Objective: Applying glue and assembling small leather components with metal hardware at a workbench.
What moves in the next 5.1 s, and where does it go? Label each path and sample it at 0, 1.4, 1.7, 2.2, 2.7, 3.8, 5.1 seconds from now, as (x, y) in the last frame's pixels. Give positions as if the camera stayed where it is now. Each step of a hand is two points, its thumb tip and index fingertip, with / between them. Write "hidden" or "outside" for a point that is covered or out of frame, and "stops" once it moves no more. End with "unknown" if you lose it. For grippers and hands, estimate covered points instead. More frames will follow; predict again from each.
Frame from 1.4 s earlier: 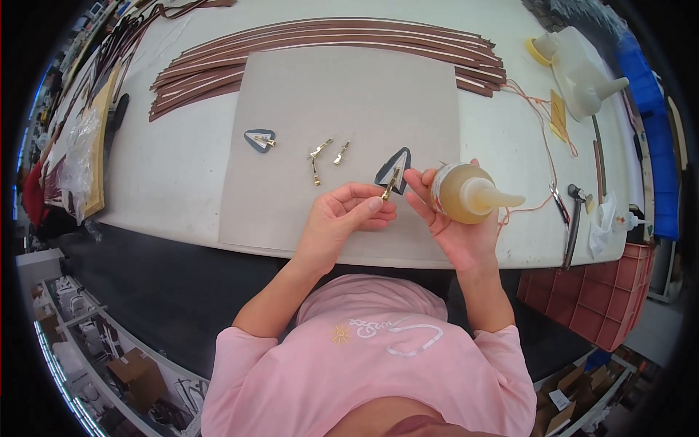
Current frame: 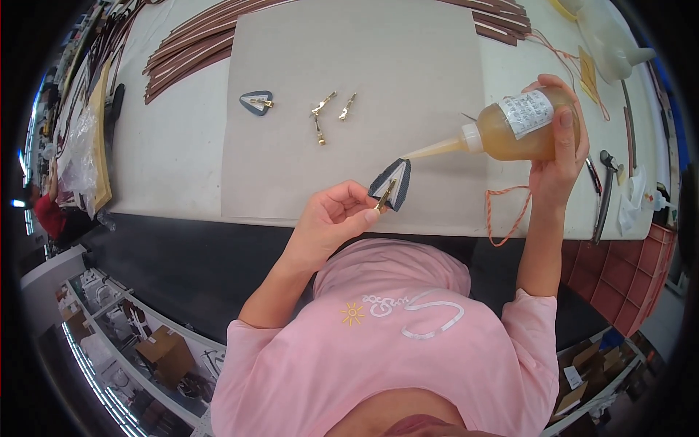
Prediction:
squeeze bottle of amber glue: (518, 127) (507, 127) (497, 125) (539, 128) (519, 127) (519, 133) (516, 139)
triangular blue leather tab with gold clasp: (391, 184) (399, 219) (397, 221) (390, 161) stops
left hand: (376, 214)/(375, 205) (370, 232)/(372, 228) (368, 235)/(369, 229) (381, 194)/(375, 191) (384, 193)/(378, 190) (380, 186)/(377, 184) (382, 188)/(379, 184)
right hand: (565, 110)/(543, 80) (550, 112)/(506, 57) (526, 111)/(485, 56) (596, 109)/(564, 82) (568, 109)/(542, 90) (566, 116)/(536, 98) (564, 121)/(537, 103)

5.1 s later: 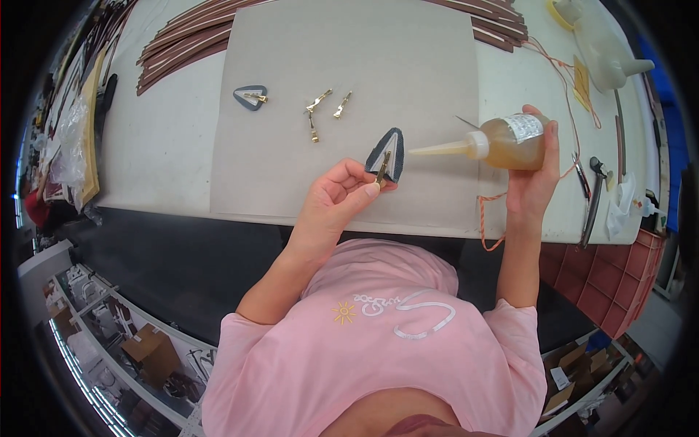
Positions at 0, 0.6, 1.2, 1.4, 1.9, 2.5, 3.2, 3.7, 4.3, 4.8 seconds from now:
squeeze bottle of amber glue: (509, 142) (500, 146) (581, 104) (599, 116) (590, 111) stops
triangular blue leather tab with gold clasp: (387, 156) (388, 155) (367, 140) (383, 157) (404, 138) (402, 140) (402, 140) (402, 140) (402, 140) hidden
left hand: (375, 186)/(373, 183) (375, 186)/(374, 183) (355, 175)/(356, 171) (368, 187)/(365, 183) (394, 160)/(388, 163) (271, 190)/(278, 198) (287, 205)/(285, 189) (300, 205)/(297, 196) (201, 256)/(210, 254) (144, 274)/(148, 268)
right hand: (558, 126)/(531, 108) (547, 125)/(521, 110) (597, 124)/(574, 101) (592, 113)/(602, 105) (573, 108)/(597, 115) (577, 190)/(588, 171) (542, 358)/(525, 329) (244, 90)/(205, 82) (164, 158)/(150, 136) (163, 155)/(146, 137)

